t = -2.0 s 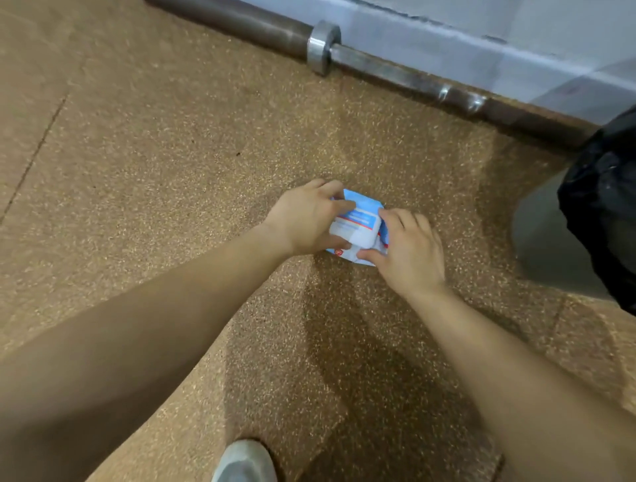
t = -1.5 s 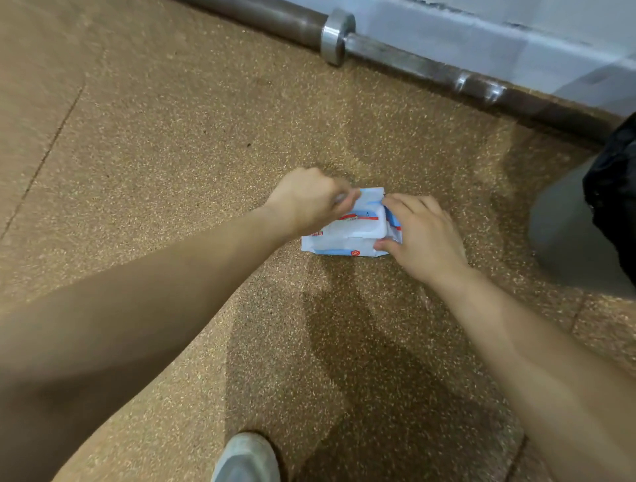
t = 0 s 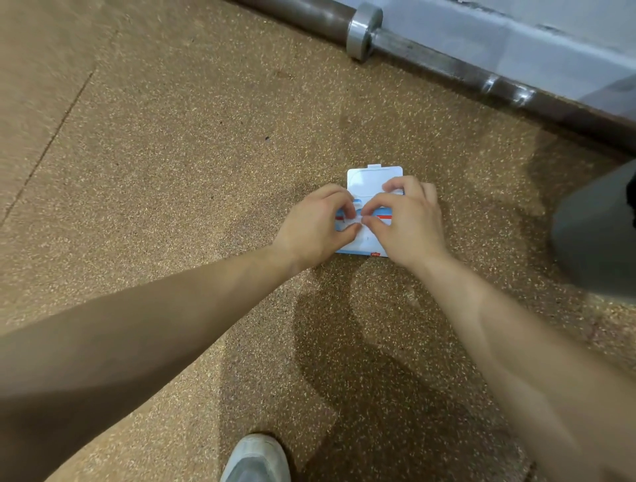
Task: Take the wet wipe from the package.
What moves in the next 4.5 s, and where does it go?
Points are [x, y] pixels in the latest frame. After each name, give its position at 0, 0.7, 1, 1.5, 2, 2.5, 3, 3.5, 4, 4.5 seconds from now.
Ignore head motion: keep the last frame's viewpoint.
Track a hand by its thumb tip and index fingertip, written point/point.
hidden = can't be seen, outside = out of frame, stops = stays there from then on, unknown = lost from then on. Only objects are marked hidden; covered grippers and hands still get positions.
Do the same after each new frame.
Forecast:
blue and white wet wipe package: [366, 221] [380, 224] [377, 219] [384, 223] [385, 223] [382, 223] [381, 229] [385, 215] [390, 216] [370, 219]
white wet wipe: hidden [392, 204] [412, 200] [406, 199] [383, 209] [386, 208] [397, 194] [444, 93] [432, 175] [410, 198]
small torn scrap of wipe: hidden hidden hidden [425, 273] [415, 277] [434, 211] [441, 186] [559, 55] [478, 164] [451, 216]
left hand: [359, 226]/[350, 218] [376, 226]/[366, 204] [376, 224]/[363, 204] [389, 219]/[381, 177] [357, 217]/[356, 218] [373, 207]/[366, 206] [386, 219]/[379, 179] [375, 227]/[369, 197] [374, 220]/[385, 209] [354, 184]/[354, 152]
right hand: [363, 216]/[363, 214] [407, 175]/[408, 175] [450, 139]/[453, 142] [435, 163]/[434, 161] [409, 280]/[425, 255] [434, 220]/[416, 212] [417, 181]/[421, 186] [507, 57]/[513, 63] [446, 174]/[449, 178] [425, 229]/[429, 228]

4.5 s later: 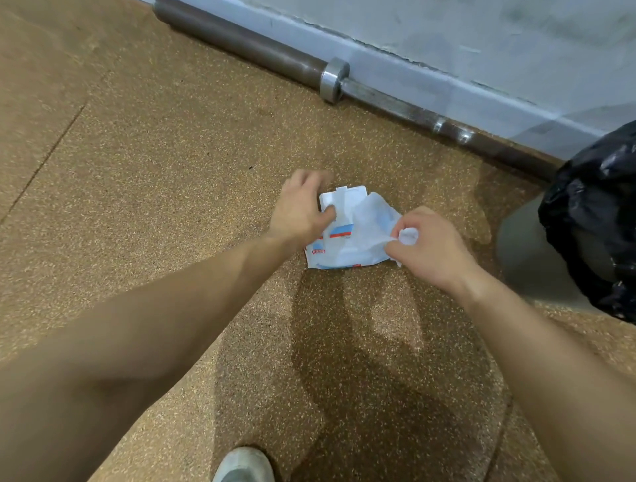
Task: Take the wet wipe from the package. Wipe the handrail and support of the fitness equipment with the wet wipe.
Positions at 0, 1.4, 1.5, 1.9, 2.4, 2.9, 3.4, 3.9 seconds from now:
blue and white wet wipe package: [344, 238] [375, 211] [375, 211] [375, 211] [375, 211] hidden hidden hidden

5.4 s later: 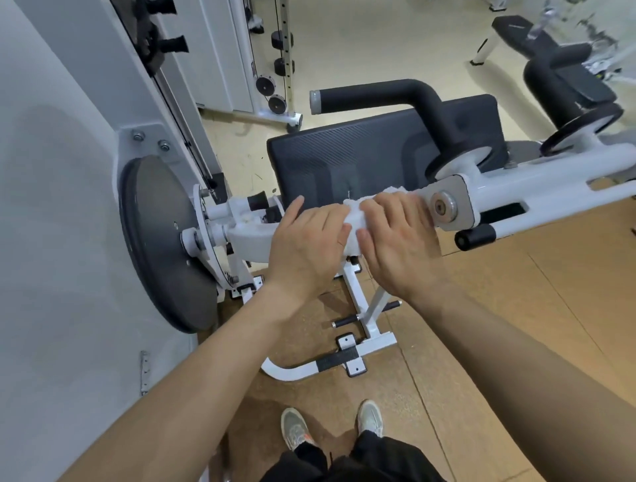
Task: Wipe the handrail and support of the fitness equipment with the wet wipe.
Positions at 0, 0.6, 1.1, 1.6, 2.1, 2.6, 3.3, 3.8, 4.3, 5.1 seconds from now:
white wet wipe: [356, 221] [322, 228] [263, 242] [256, 241] [302, 235] [326, 224] [241, 237] [236, 209] [232, 206] [242, 227]
left hand: [338, 220]/[338, 210] [303, 235]/[303, 218] [246, 249]/[249, 222] [250, 249]/[246, 226] [287, 249]/[284, 219] [301, 244]/[297, 217] [232, 242]/[233, 230] [216, 207]/[229, 211] [211, 213]/[222, 216] [226, 225]/[240, 217]
right hand: [367, 225]/[373, 208] [334, 235]/[347, 216] [277, 244]/[282, 229] [269, 244]/[274, 240] [313, 243]/[316, 214] [330, 265]/[332, 224] [241, 227]/[254, 233] [250, 196]/[249, 205] [253, 203]/[255, 210] [246, 225]/[245, 228]

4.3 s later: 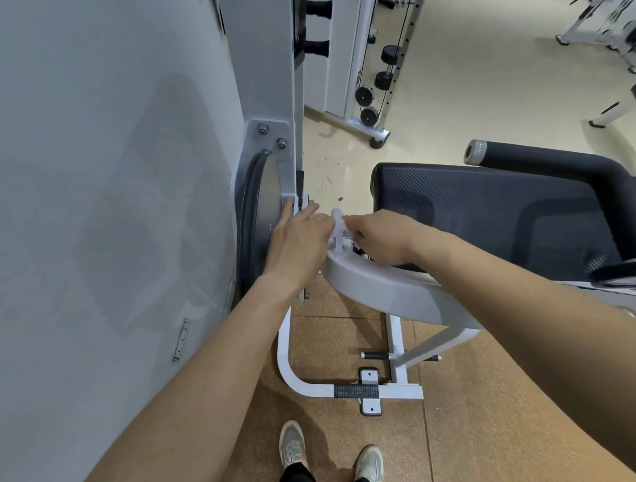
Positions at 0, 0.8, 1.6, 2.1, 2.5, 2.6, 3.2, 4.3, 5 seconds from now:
white wet wipe: [338, 229] [344, 255] [341, 236] [329, 222] [303, 216] [305, 218] [302, 242] [297, 285] [302, 295]
left hand: [316, 229]/[324, 235] [331, 249]/[342, 242] [324, 231]/[332, 226] [314, 235]/[320, 226] [302, 247]/[302, 222] [310, 248]/[303, 222] [315, 283]/[297, 252] [308, 333]/[294, 297] [305, 341]/[297, 304]
right hand: [361, 232]/[361, 240] [352, 257]/[345, 255] [364, 236]/[350, 232] [343, 207]/[326, 206] [309, 195]/[293, 199] [321, 208]/[295, 201] [320, 243]/[294, 219] [314, 321]/[303, 283] [321, 330]/[306, 296]

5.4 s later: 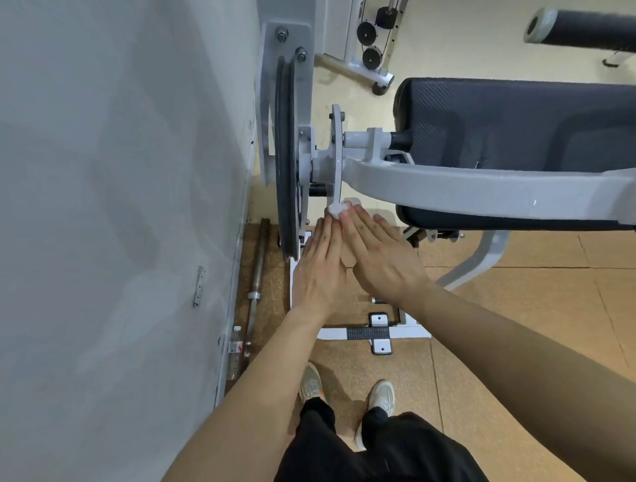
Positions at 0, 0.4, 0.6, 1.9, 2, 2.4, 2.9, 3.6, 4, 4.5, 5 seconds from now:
white wet wipe: [338, 209] [410, 225] [477, 242] outside outside outside outside outside outside outside outside
left hand: [334, 253]/[333, 215] [389, 221]/[393, 218] [447, 233]/[452, 225] outside outside outside outside outside outside outside outside
right hand: [361, 251]/[349, 211] [421, 252]/[425, 234] [509, 263]/[504, 248] outside outside outside outside outside outside outside outside

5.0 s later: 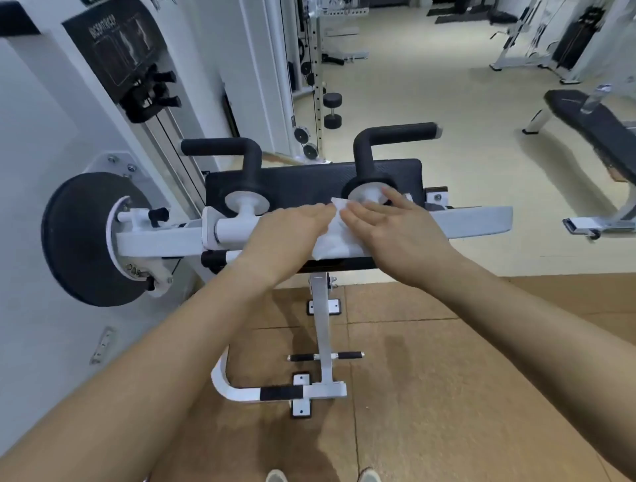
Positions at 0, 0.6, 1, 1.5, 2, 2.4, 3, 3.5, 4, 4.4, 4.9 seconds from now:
white wet wipe: [335, 234] [309, 247] [300, 244] [256, 257] [344, 252] [256, 233] [367, 231] [455, 240] [471, 211] stops
left hand: [318, 230]/[334, 209] [283, 248]/[302, 223] [289, 257]/[282, 243] [243, 253]/[247, 241] [320, 247]/[328, 237] [246, 260]/[243, 232] [355, 234]/[354, 211] [445, 250]/[448, 244] [458, 244]/[450, 217] [466, 226]/[458, 227] [460, 218]/[447, 203]
right hand: [375, 230]/[356, 215] [332, 268]/[330, 231] [313, 246]/[325, 248] [284, 255]/[268, 239] [380, 249]/[362, 231] [274, 258]/[270, 227] [392, 233]/[382, 229] [474, 238]/[462, 234] [484, 218]/[474, 207] [490, 204]/[481, 203] [488, 201]/[468, 213]

